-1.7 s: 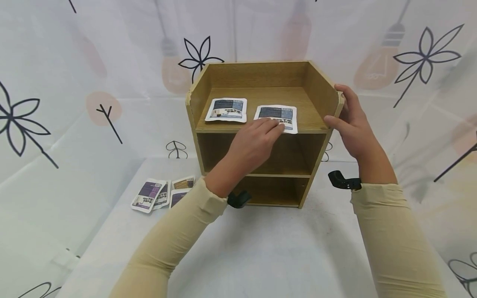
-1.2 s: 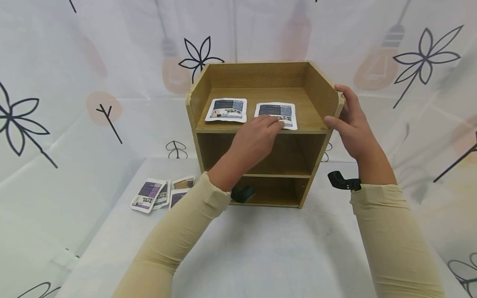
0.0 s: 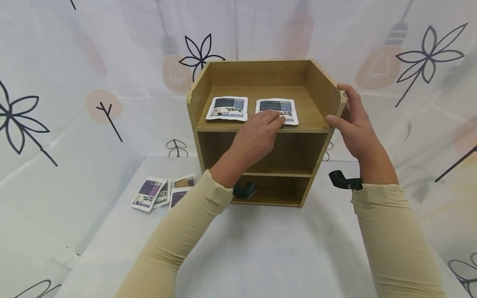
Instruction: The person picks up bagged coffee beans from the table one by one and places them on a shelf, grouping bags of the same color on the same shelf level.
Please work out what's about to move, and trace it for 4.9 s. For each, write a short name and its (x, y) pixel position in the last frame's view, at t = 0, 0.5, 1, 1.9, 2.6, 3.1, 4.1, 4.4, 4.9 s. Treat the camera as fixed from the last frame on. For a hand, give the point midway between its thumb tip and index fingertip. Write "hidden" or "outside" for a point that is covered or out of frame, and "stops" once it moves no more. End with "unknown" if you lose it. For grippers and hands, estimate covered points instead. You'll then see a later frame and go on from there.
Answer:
left hand: (288, 123) (285, 125) (280, 126) (259, 134) (240, 138) (230, 138) (204, 149) (202, 151) (197, 163)
right hand: (338, 100) (338, 100) (338, 100) (338, 102) (341, 96) (341, 85) (329, 92) (329, 93) (332, 94)

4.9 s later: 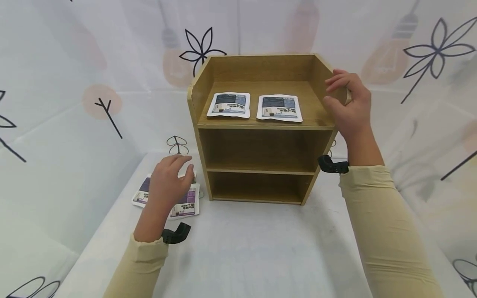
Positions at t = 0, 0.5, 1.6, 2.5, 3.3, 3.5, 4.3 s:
left hand: (198, 161) (199, 172) (201, 190) (202, 201) (202, 209) (202, 209) (190, 201)

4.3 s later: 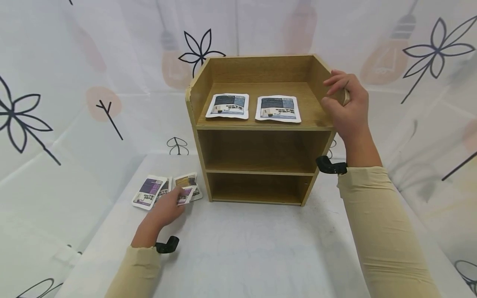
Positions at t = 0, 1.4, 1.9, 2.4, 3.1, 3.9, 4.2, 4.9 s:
purple and white coffee bag: (181, 198) (168, 188) (169, 190) (173, 194) (186, 196) (196, 192) (201, 185) (215, 173)
left hand: (189, 202) (177, 191) (176, 194) (179, 197) (187, 198) (194, 193) (196, 187) (213, 178)

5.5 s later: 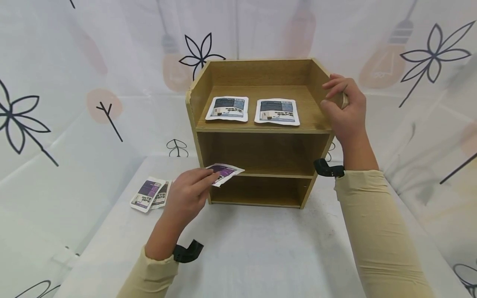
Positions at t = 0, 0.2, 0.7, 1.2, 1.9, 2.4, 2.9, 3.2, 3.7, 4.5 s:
purple and white coffee bag: (221, 174) (222, 174) (225, 174) (229, 175) (231, 166) (230, 162) (231, 159) (231, 158) (232, 155) (232, 154)
left hand: (222, 179) (224, 180) (230, 181) (241, 187) (239, 178) (239, 174) (238, 172) (239, 171) stops

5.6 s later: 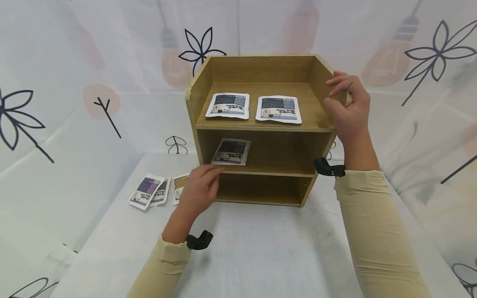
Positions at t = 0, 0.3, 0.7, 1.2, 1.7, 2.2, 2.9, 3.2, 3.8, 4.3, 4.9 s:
left hand: (228, 174) (224, 175) (217, 175) (207, 176) (193, 175) (180, 179) (165, 185) (160, 187) (149, 195) (146, 204) (146, 201)

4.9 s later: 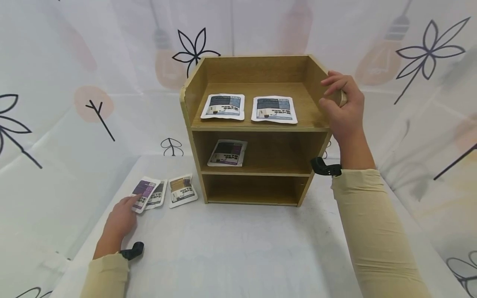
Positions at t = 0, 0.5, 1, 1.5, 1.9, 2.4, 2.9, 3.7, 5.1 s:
purple and white coffee bag: (144, 195) (140, 193) (143, 192) (149, 191) (153, 192) (159, 197) (162, 198) (180, 196) (223, 188)
left hand: (142, 205) (143, 201) (140, 194) (143, 191) (146, 195) (151, 198) (156, 199) (171, 196) (214, 188)

